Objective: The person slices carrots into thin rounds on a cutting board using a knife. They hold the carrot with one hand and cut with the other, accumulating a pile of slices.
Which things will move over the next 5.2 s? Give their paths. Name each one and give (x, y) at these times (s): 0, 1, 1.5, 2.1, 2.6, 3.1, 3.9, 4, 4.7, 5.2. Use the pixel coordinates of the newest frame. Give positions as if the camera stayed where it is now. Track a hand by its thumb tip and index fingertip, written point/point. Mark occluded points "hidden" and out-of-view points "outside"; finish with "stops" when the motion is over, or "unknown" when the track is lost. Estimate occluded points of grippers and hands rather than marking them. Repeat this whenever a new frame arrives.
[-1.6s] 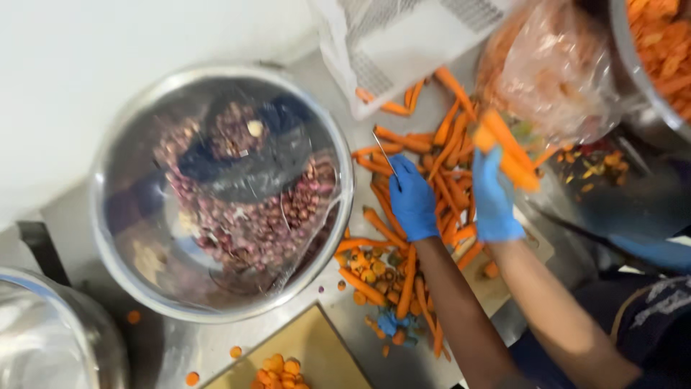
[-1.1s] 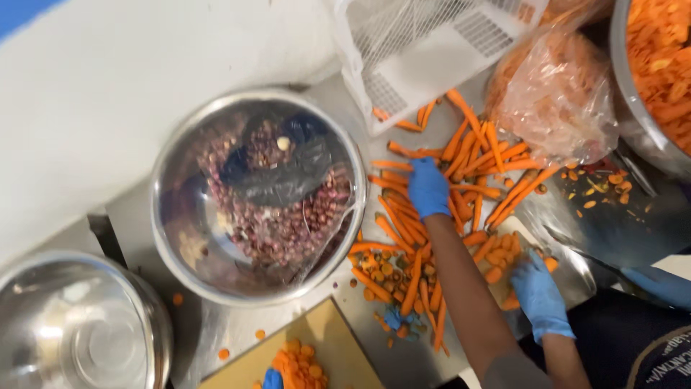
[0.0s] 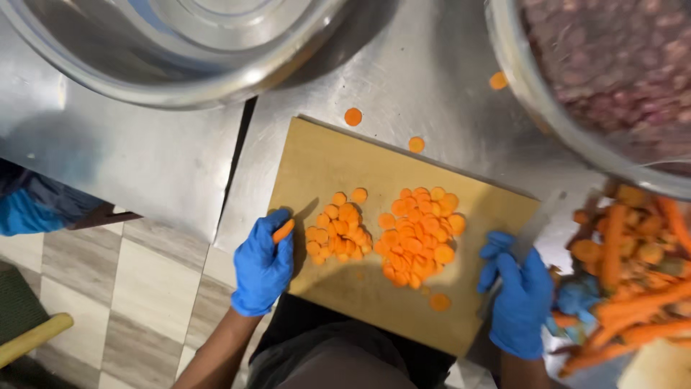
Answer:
small kitchen knife: (523, 244) (372, 215) (373, 189) (357, 224) (351, 226) (378, 146) (399, 242) (366, 225) stops
thin peeled carrot: (281, 232) (298, 197) (307, 202) (322, 222) (324, 226) (326, 224) (336, 226) stops
small pile of carrot slices: (338, 229) (361, 208) (380, 201) (359, 223) stops
left hand: (288, 231)/(284, 212) (299, 211)/(290, 192) (308, 212)/(301, 194) (324, 230)/(333, 216) (330, 229)/(332, 218) (332, 229)/(336, 215) (332, 236)/(348, 220) (331, 237)/(347, 220) (334, 235)/(345, 220) (337, 234)/(346, 219)
right hand: (501, 257)/(496, 238) (378, 239)/(383, 233) (378, 207)/(384, 208) (372, 263)/(363, 233) (370, 266)/(357, 235) (384, 175)/(390, 166) (414, 274)/(412, 238) (388, 270)/(379, 235) (386, 267)/(373, 232) (386, 266)/(372, 231)

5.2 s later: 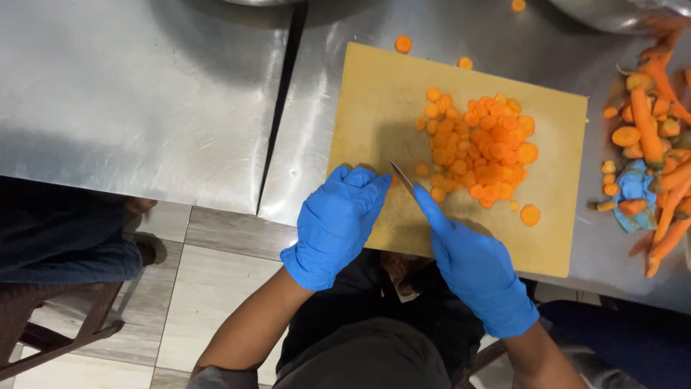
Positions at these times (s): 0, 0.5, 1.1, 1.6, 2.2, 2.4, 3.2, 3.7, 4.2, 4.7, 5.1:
small kitchen knife: (409, 185) (408, 182) (403, 185) (401, 186) (399, 189) (403, 189) (398, 187) stops
left hand: (379, 199)/(390, 175) (378, 198)/(388, 173) (380, 193)/(385, 174) (378, 195)/(385, 175) (379, 193)/(383, 177) (378, 193)/(381, 179) (377, 194)/(379, 180) (375, 195)/(380, 177) (373, 196)/(376, 177) (373, 196)/(377, 177) (375, 193)/(374, 183)

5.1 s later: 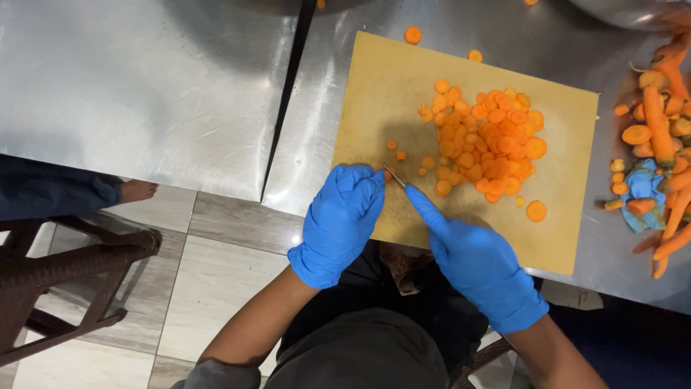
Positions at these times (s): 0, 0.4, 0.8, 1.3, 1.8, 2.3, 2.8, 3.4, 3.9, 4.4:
small kitchen knife: (402, 183) (402, 183) (404, 181) (402, 182) (402, 179) (399, 182) (398, 182) (401, 183) (393, 188) (443, 174)
thin peeled carrot: (373, 185) (372, 184) (374, 183) (372, 185) (370, 185) (373, 183) (370, 186) (373, 189) (369, 191) (414, 196)
left hand: (382, 187)/(383, 176) (384, 185)/(381, 176) (382, 188)/(382, 176) (379, 191)/(382, 173) (378, 193)/(381, 172) (377, 193)/(381, 171) (377, 192)/(377, 171) (378, 196)/(379, 174) (376, 201)/(377, 175) (415, 210)/(412, 197)
right hand: (438, 232)/(417, 191) (436, 232)/(416, 192) (436, 230)/(417, 189) (437, 231)/(416, 190) (436, 229)/(418, 188) (437, 230)/(413, 190) (436, 230)/(412, 191) (437, 232)/(414, 192) (436, 232)/(408, 193) (474, 225)/(455, 184)

